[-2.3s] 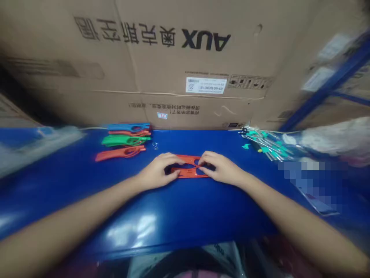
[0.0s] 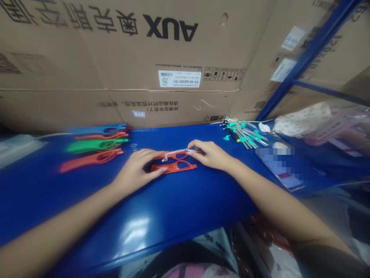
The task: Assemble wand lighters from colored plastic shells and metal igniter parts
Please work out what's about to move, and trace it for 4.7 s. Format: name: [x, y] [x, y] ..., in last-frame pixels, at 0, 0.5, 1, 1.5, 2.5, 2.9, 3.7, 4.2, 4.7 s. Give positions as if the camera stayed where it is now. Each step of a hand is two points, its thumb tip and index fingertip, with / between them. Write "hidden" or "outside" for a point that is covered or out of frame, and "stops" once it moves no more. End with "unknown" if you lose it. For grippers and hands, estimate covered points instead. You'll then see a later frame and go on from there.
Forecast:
metal igniter wand with wires: [186, 151] [184, 154] [190, 165] [187, 162] [183, 161] [185, 163] [188, 165] [192, 165] [193, 164]
left hand: [166, 169]/[166, 156] [164, 165]/[164, 162] [161, 162]/[159, 163] [160, 161]/[159, 160] [163, 164]/[164, 162] [165, 163]/[165, 161] [167, 166]/[172, 162] [172, 167]/[175, 165] [171, 166]/[176, 165]
right hand: [188, 154]/[188, 151] [187, 157]/[185, 157] [186, 171]/[188, 170] [188, 166]/[186, 164] [190, 161]/[182, 163] [191, 163]/[183, 166] [194, 165]/[189, 169] [199, 164]/[194, 168] [200, 163]/[195, 167]

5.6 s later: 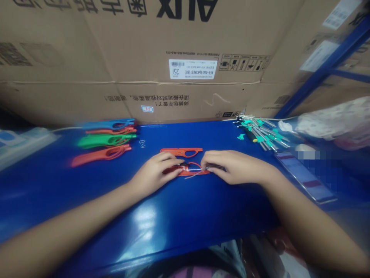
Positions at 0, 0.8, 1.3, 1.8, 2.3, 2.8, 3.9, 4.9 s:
metal igniter wand with wires: [205, 168] [205, 166] [206, 165] [206, 162] [206, 164] [207, 163] [203, 158] [203, 164]
left hand: [181, 170]/[186, 163] [180, 170]/[183, 167] [180, 171]/[184, 167] [180, 170]/[186, 166] [183, 179]/[186, 166] [182, 177]/[186, 165] [182, 177]/[185, 168] [180, 170]/[185, 167]
right hand: [211, 170]/[206, 172] [211, 169]/[206, 171] [211, 165]/[208, 168] [213, 161]/[207, 164] [212, 163]/[207, 166] [212, 163]/[208, 166] [210, 157]/[203, 160] [208, 164]/[204, 167]

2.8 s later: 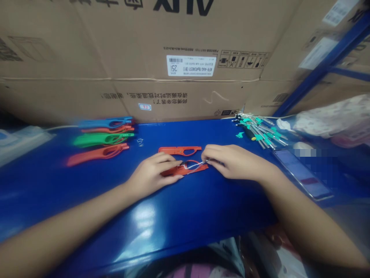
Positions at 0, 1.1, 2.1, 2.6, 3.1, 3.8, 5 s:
right hand: [211, 161]/[206, 165] [208, 156]/[202, 159] [206, 162]/[203, 165] [209, 164]/[207, 168] [209, 163]/[203, 166] [205, 161]/[205, 165] [189, 160]/[191, 163]

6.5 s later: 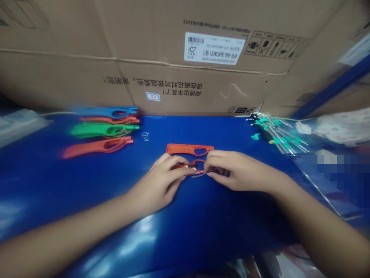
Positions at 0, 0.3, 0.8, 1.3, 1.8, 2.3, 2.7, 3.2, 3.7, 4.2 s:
metal igniter wand with wires: [213, 170] [210, 171] [208, 169] [208, 168] [210, 167] [209, 168] [210, 168] [209, 169] [214, 166] [221, 163]
small green plastic trigger: [256, 137] [256, 137] [256, 137] [256, 137] [256, 137] [256, 137] [256, 137] [256, 137] [256, 137] [244, 137]
right hand: [212, 175]/[210, 176] [208, 176]/[214, 178] [207, 171]/[205, 172] [208, 170]/[206, 172] [209, 170]/[207, 171] [209, 170]/[207, 172] [209, 171]/[206, 172] [208, 174]/[207, 172] [211, 156]/[208, 156] [247, 141]/[243, 134]

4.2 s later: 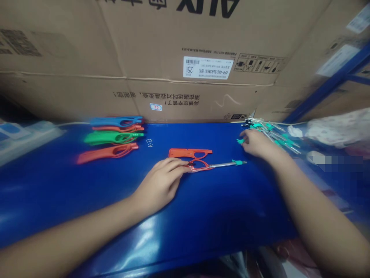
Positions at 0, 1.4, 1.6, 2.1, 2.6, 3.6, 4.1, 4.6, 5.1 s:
orange lighter shell half: [190, 168] [190, 167] [190, 167] [189, 167] [190, 167] [190, 171] [190, 173] [188, 176] [188, 176]
small green plastic trigger: [240, 141] [221, 145] [222, 147] [219, 135] [218, 140] [201, 163] [200, 168] [197, 170] [196, 171]
right hand: [243, 145]/[239, 138] [221, 141]/[223, 142] [219, 145]/[223, 148] [221, 143]/[216, 133] [218, 142]/[223, 140] [210, 163]/[211, 165] [208, 167]/[209, 172] [206, 172]/[208, 176] [205, 173]/[205, 178]

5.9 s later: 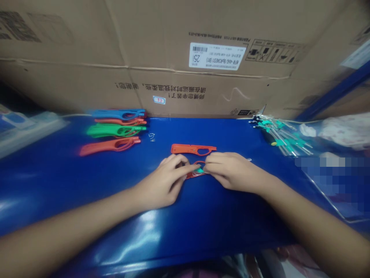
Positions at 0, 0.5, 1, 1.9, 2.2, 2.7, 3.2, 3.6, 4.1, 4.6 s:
orange lighter shell half: [190, 174] [192, 171] [194, 171] [194, 171] [194, 171] [193, 171] [195, 170] [195, 168] [195, 168] [194, 171]
left hand: [185, 176]/[204, 168] [181, 180]/[200, 171] [184, 180]/[202, 170] [183, 178]/[199, 172] [183, 179]/[198, 174] [184, 178]/[198, 174] [184, 179]/[200, 172] [186, 176]/[197, 168] [188, 176]/[198, 166] [186, 176]/[196, 168]
right hand: [210, 171]/[208, 177] [206, 174]/[207, 173] [211, 186]/[214, 180] [210, 178]/[211, 177] [211, 178]/[212, 177] [210, 171]/[211, 176] [207, 168]/[208, 172] [212, 152]/[215, 154] [271, 126]/[273, 122] [264, 119]/[268, 116]

